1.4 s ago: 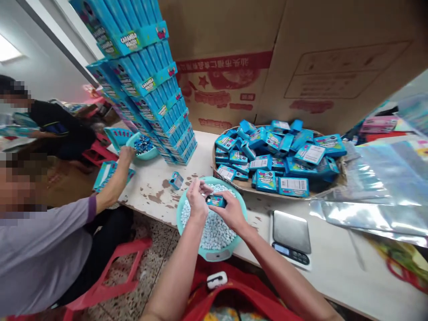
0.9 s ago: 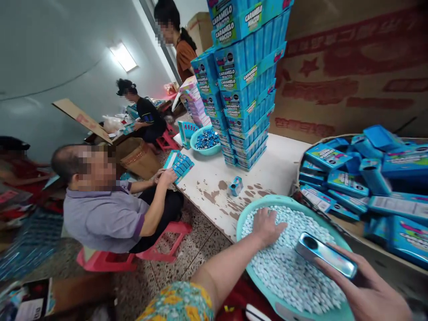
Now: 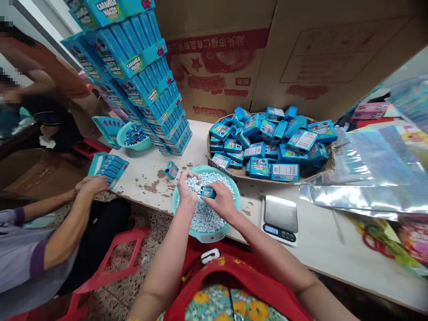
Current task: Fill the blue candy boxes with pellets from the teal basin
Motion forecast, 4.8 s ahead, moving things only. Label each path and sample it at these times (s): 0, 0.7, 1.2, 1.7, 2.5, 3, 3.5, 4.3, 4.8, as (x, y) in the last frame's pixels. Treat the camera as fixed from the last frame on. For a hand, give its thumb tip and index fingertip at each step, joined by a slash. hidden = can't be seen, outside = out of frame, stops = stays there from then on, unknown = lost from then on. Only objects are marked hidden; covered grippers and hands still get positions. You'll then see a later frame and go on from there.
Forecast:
blue candy box: (208, 192) (211, 187) (210, 187) (216, 190) (285, 201) (285, 204) stops
blue candy box: (302, 140) (302, 140) (302, 140) (302, 140) (302, 140) (302, 140) (301, 139) (255, 178) (216, 182)
left hand: (189, 169)/(191, 176) (194, 163)/(195, 174) (197, 163)/(198, 170) (195, 170)/(197, 176) (210, 184)/(200, 184) (210, 181)/(207, 182) (199, 177)/(202, 178) (202, 179)/(203, 181) (195, 162)/(199, 167)
right hand: (204, 195)/(206, 187) (205, 190)/(208, 181) (205, 190)/(207, 180) (215, 195)/(218, 184) (284, 202)/(289, 198) unknown

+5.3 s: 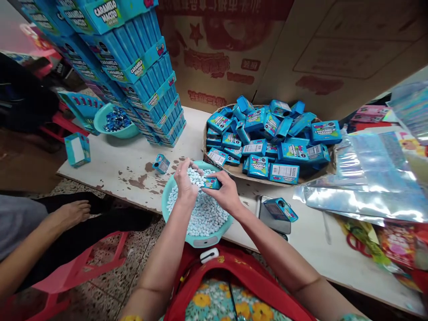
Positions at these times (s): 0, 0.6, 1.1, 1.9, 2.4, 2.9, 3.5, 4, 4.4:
blue candy box: (211, 183) (208, 184) (214, 185) (210, 184) (231, 187) (220, 191) (210, 188) (208, 188) (222, 199)
left hand: (190, 159)/(191, 165) (199, 159)/(198, 167) (200, 158)/(200, 166) (195, 160)/(199, 164) (215, 181)/(213, 181) (195, 170)/(196, 176) (193, 162)/(192, 171) (193, 159)/(195, 170) (192, 165)/(190, 172)
right hand: (204, 187)/(207, 178) (202, 189)/(208, 178) (206, 191)/(210, 179) (203, 191)/(207, 178) (226, 192)/(231, 180) (216, 195)/(220, 185) (203, 193)/(207, 183) (203, 191)/(207, 181) (218, 207)/(224, 192)

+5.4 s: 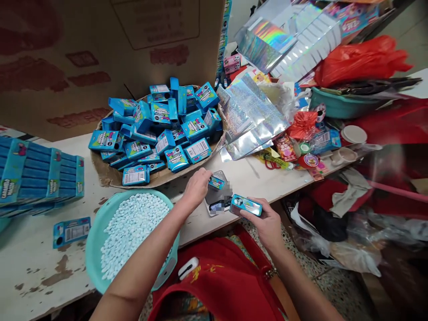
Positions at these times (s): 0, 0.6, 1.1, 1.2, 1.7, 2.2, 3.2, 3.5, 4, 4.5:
blue candy box: (216, 183) (211, 182) (39, 289) (55, 277) (65, 257) stops
blue candy box: (245, 206) (239, 198) (213, 186) (213, 186) (213, 186) (204, 189) (154, 220) (212, 186) (217, 188) (217, 188)
blue candy box: (177, 158) (177, 158) (177, 158) (177, 158) (177, 158) (177, 158) (177, 158) (177, 158) (160, 166) (177, 207)
left hand: (207, 181)/(213, 179) (205, 189)/(209, 181) (55, 271)/(26, 282) (64, 265)/(50, 263) (131, 235)/(131, 228) (132, 224)/(132, 226) (98, 224)/(106, 234) (152, 174)/(147, 171) (166, 175)/(155, 169) (127, 233)/(119, 225)
right hand: (242, 211)/(247, 200) (238, 201)/(243, 192) (224, 189)/(231, 178) (233, 185)/(238, 178) (237, 190)/(237, 187) (197, 197)/(202, 185) (145, 234)/(146, 216) (206, 193)/(210, 183) (209, 196)/(216, 181) (162, 216)/(166, 195)

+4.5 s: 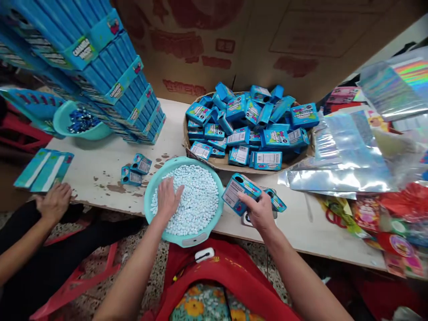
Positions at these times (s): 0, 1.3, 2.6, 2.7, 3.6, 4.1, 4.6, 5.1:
blue candy box: (241, 193) (192, 194) (190, 185) (190, 186) (194, 184) (204, 183) (188, 194) (188, 187)
left hand: (186, 188)/(182, 178) (172, 169)/(171, 170) (170, 159)/(172, 167) (169, 159)/(171, 168) (169, 162)/(172, 165) (195, 183)/(193, 184) (167, 170)/(167, 174) (165, 163)/(165, 165)
right hand: (237, 193)/(239, 178) (189, 198)/(188, 187) (182, 192)/(184, 179) (183, 192)/(184, 180) (190, 190)/(192, 178) (200, 190)/(204, 179) (183, 199)/(184, 188) (182, 196)/(184, 185)

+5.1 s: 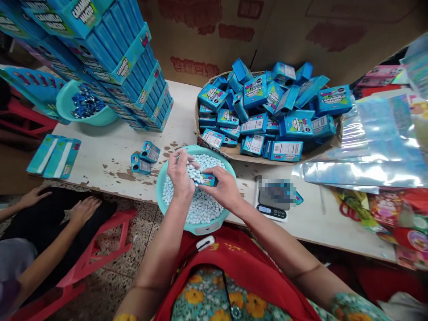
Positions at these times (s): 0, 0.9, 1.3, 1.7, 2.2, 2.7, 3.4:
blue candy box: (286, 193) (286, 193) (286, 193) (286, 193) (264, 168) (232, 185) (222, 184)
blue candy box: (207, 179) (219, 189) (265, 212) (299, 225) (296, 192) (289, 190) (289, 190)
right hand: (200, 187)/(202, 176) (214, 198)/(220, 182) (261, 221)/(266, 204) (297, 231)/(301, 220) (298, 194)/(304, 189) (232, 195)/(236, 182) (221, 191)/(225, 181)

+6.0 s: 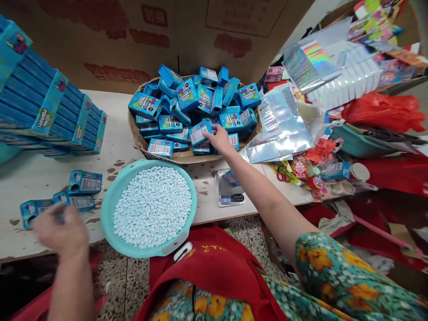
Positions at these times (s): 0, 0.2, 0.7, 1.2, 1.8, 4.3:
blue candy box: (231, 178) (232, 179) (236, 179) (172, 197) (233, 176) (250, 211)
blue candy box: (201, 133) (199, 138) (199, 140) (199, 140) (199, 140) (148, 204)
left hand: (100, 203)/(96, 197) (169, 197)/(165, 191) (143, 183)/(146, 191) (137, 174)/(146, 187) (167, 163)/(163, 157) (77, 214)/(87, 217)
right hand: (204, 134)/(209, 128) (206, 137)/(211, 128) (228, 181)/(234, 173) (166, 203)/(165, 192) (227, 180)/(230, 173) (130, 235)/(124, 226)

